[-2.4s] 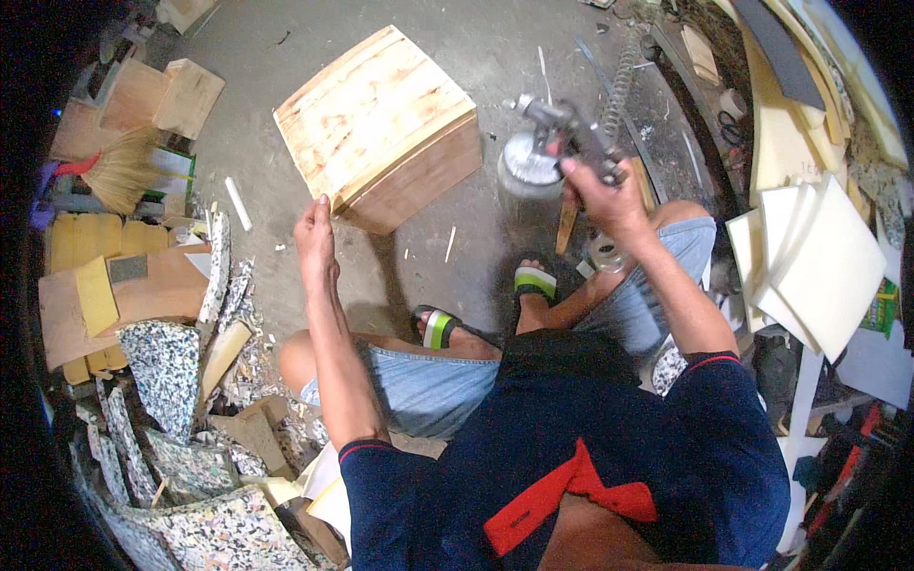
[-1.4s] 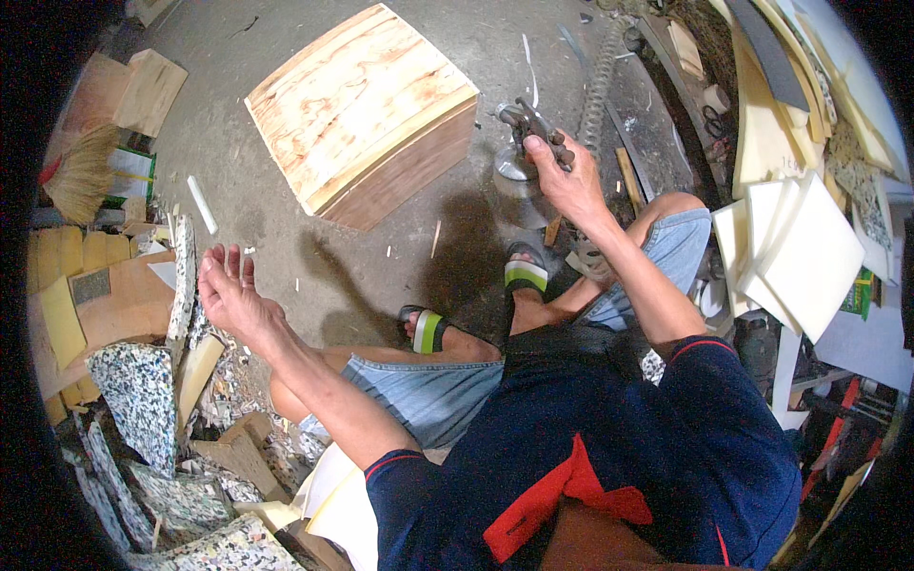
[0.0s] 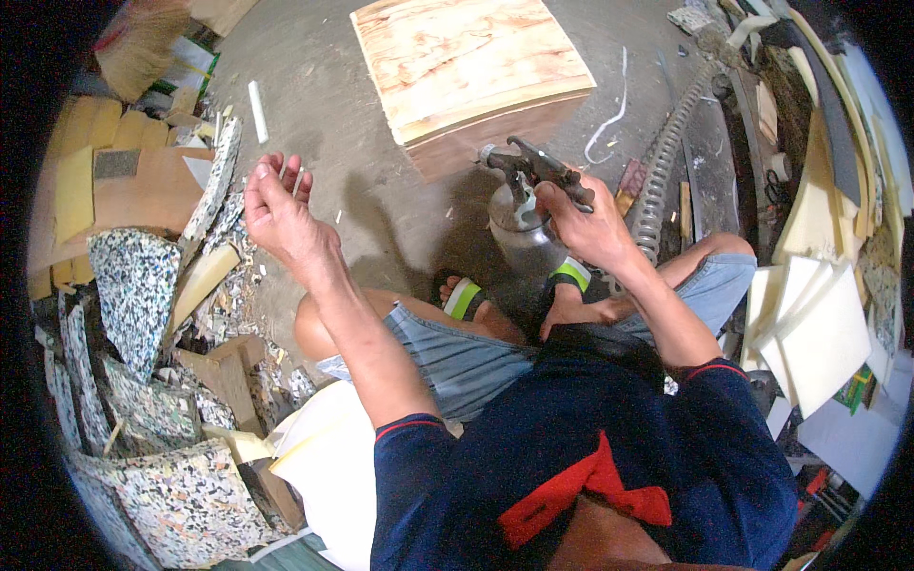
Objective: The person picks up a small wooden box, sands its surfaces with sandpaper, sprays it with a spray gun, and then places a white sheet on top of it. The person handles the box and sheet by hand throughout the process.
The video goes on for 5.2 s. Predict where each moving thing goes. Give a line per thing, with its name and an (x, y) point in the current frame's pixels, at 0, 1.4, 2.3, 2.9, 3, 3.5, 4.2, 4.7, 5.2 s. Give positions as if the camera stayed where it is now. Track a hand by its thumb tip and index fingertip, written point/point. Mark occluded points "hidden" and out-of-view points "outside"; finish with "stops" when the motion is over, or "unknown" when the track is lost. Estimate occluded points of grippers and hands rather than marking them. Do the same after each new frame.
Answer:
wooden box: (468, 74) (468, 74) (468, 74) (468, 74) (468, 74) (468, 74) (468, 74) (470, 69) (471, 49)
metal spray gun: (526, 197) (536, 126) (611, 120) (591, 171) (590, 173) (515, 212) (622, 185) (614, 207) (592, 160)
left hand: (261, 167)/(270, 159) (275, 161)/(283, 153) (275, 157)/(283, 149) (275, 158)/(285, 152) (273, 161)/(281, 154) (256, 177)/(269, 166) (331, 173)/(324, 169) (416, 160)/(404, 155) (393, 86)/(374, 107)
right hand: (534, 189)/(541, 196) (543, 68)/(553, 114) (643, 57)/(630, 91) (626, 128)/(616, 165) (617, 128)/(610, 163) (531, 177)/(532, 210) (674, 148)/(643, 170) (685, 172)/(639, 183) (663, 129)/(624, 145)

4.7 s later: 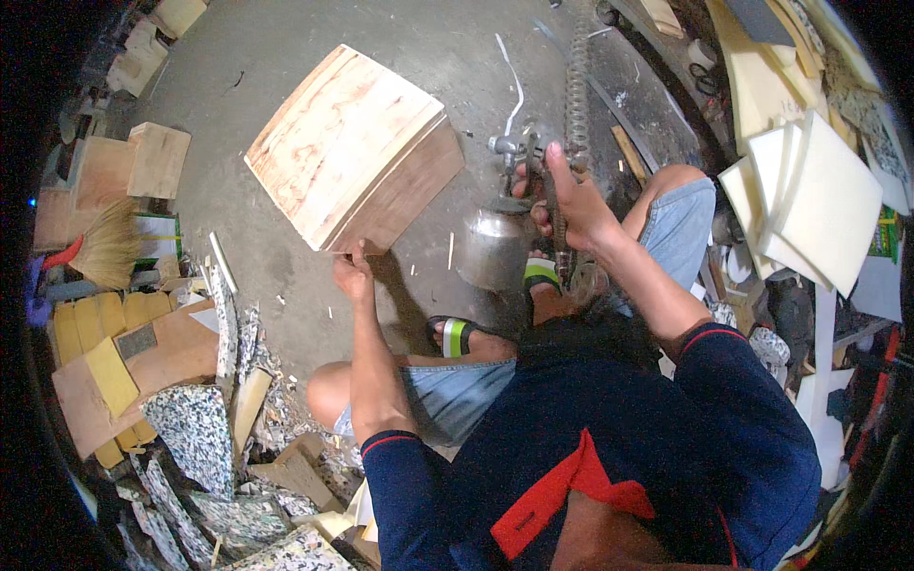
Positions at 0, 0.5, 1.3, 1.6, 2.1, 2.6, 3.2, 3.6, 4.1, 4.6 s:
wooden box: (354, 151) (341, 138) (327, 136) (326, 139) (329, 131) (320, 133) (327, 124) (316, 120) (321, 129) (327, 129)
metal spray gun: (506, 214) (471, 181) (485, 165) (467, 189) (435, 167) (412, 134) (385, 155) (324, 174) (303, 168) (329, 185)
left hand: (359, 243)/(349, 244) (304, 201)/(302, 222) (270, 182)/(281, 195) (275, 192)/(283, 195) (286, 196)/(296, 202) (278, 200)/(318, 199) (299, 222)/(339, 210) (313, 220)/(341, 207) (316, 221)/(341, 206) (318, 222)/(346, 211)
right hand: (554, 142)/(522, 176) (519, 111)/(496, 147) (479, 158)/(498, 172) (469, 169)/(487, 190) (438, 138)/(457, 157) (410, 91)/(429, 114) (361, 120)/(398, 135) (282, 173)/(323, 155) (264, 141)/(305, 141) (305, 121)/(330, 142)

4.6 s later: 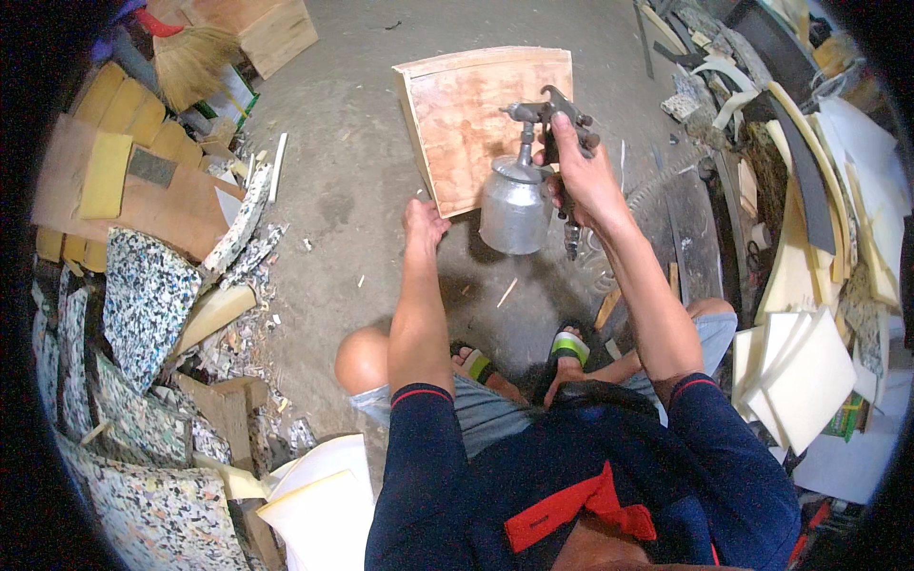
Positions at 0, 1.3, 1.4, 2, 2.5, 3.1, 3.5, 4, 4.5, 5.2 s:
wooden box: (480, 126) (485, 133) (485, 136) (481, 142) (480, 147) (477, 143) (479, 138) (480, 131) (480, 125) (482, 124)
metal spray gun: (523, 174) (465, 243) (466, 247) (471, 275) (490, 278) (496, 264) (515, 250) (514, 214) (524, 180) (569, 224)
left hand: (413, 195)/(436, 203) (375, 45)/(402, 93) (376, 46)/(403, 94) (375, 33)/(394, 79) (377, 32)/(394, 77) (376, 34)/(391, 74) (377, 40)/(389, 73) unknown
right hand: (556, 116)/(543, 144) (505, 193)/(483, 224) (507, 199)/(487, 232) (508, 228)/(492, 259) (499, 253)/(501, 273) (497, 259)/(505, 266) (512, 246)/(522, 251) (512, 216)/(523, 222) (533, 182)/(530, 192) (581, 219)/(579, 232)

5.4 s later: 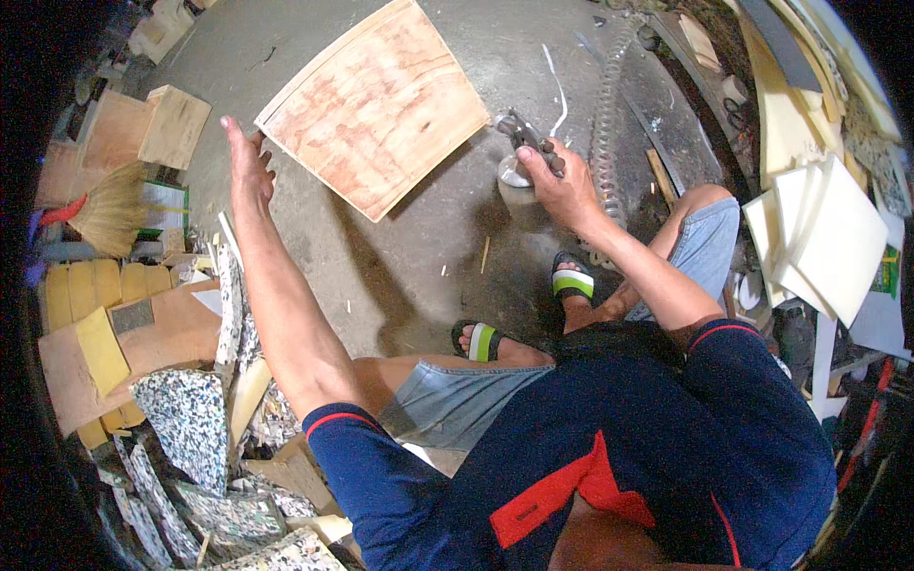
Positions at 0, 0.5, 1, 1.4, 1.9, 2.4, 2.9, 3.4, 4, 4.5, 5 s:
wooden box: (376, 110) (378, 120) (376, 114) (381, 112) (396, 132) (409, 140) stops
metal spray gun: (523, 163) (475, 233) (510, 208) (551, 171) (597, 138) (699, 81) (694, 145) (715, 129) hidden hidden hidden
white foam sheet: hidden hidden hidden hidden hidden hidden hidden outside outside outside (483, 483)
left hand: (224, 121)/(254, 135) (227, 118)/(256, 132) (228, 118)/(248, 134) (233, 131)/(261, 143) (289, 207)/(325, 205) (316, 230)/(344, 237) (288, 434)/(276, 437) (441, 461)/(454, 462) (485, 489)/(498, 487) outside/(516, 568) (533, 467)/(534, 455)
right hand: (520, 152)/(530, 161) (477, 225)/(493, 231) (503, 205)/(520, 210) (540, 169)/(554, 179) (630, 122)/(623, 140) (734, 83)/(727, 75) (707, 150)/(711, 154) (704, 135)/(714, 138) (693, 60)/(695, 58) (477, 58)/(473, 46) (498, 162)/(497, 151)

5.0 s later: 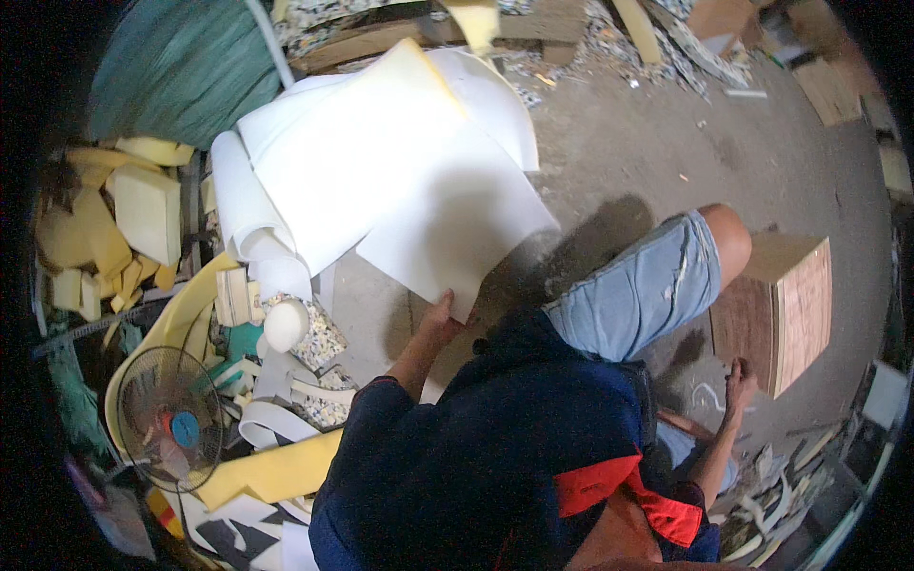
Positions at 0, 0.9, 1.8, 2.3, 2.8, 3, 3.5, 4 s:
white foam sheet: (457, 228) (457, 237) (708, 41) (730, 165) (720, 241) (716, 295) (773, 405) (767, 386)
left hand: (449, 287)/(452, 287) (406, 271)/(399, 267) (776, 97)/(787, 56) (759, 218)/(766, 172) (750, 258)/(748, 211) (743, 269)/(739, 217) (712, 301)/(709, 235) (752, 323)/(752, 320)
right hand: (739, 361)/(740, 360) (726, 367)/(728, 365) (717, 238)/(734, 194) (752, 240)/(808, 257) (765, 282)/(822, 302) (771, 335)/(839, 334) (797, 418)/(808, 408) (763, 411)/(763, 405)

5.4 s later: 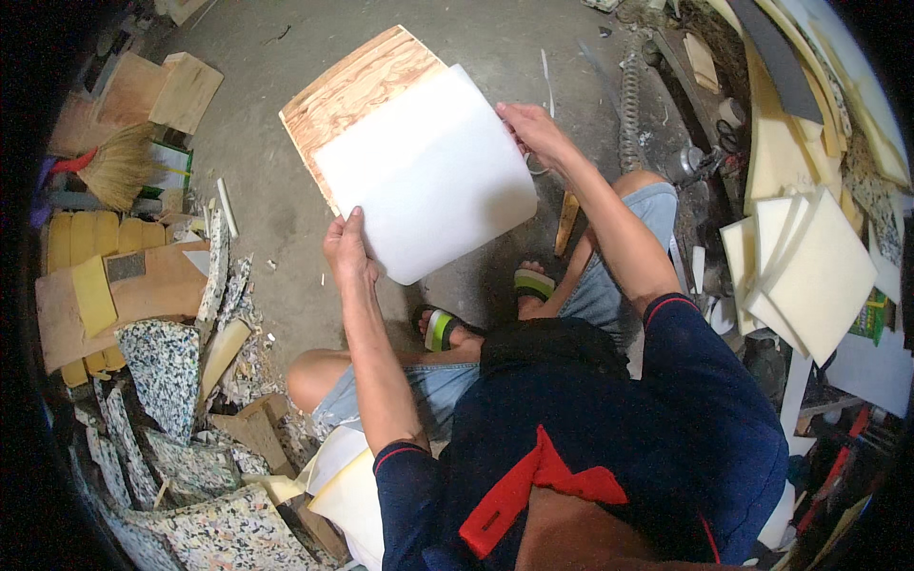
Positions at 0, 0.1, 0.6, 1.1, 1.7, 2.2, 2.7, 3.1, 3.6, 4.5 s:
white foam sheet: (426, 174) (426, 173) (435, 174) (398, 157) (398, 153) (411, 138) (467, 179) (347, 317) (423, 518) (469, 520)
left hand: (357, 211)/(359, 210) (358, 208)/(359, 208) (360, 200)/(360, 199) (351, 203)/(352, 211) (343, 212)/(342, 222) (359, 217)/(347, 198) (348, 257)/(310, 199) (336, 443)/(301, 417) (460, 512)/(445, 508) outside
right hand: (496, 112)/(493, 126) (493, 112)/(493, 122) (509, 99)/(513, 102) (484, 103)/(489, 106) (472, 112)/(482, 114) (511, 98)/(512, 100) (564, 91)/(543, 85) (319, 172)/(309, 159) (289, 399)/(286, 384) (289, 376)/(288, 365)

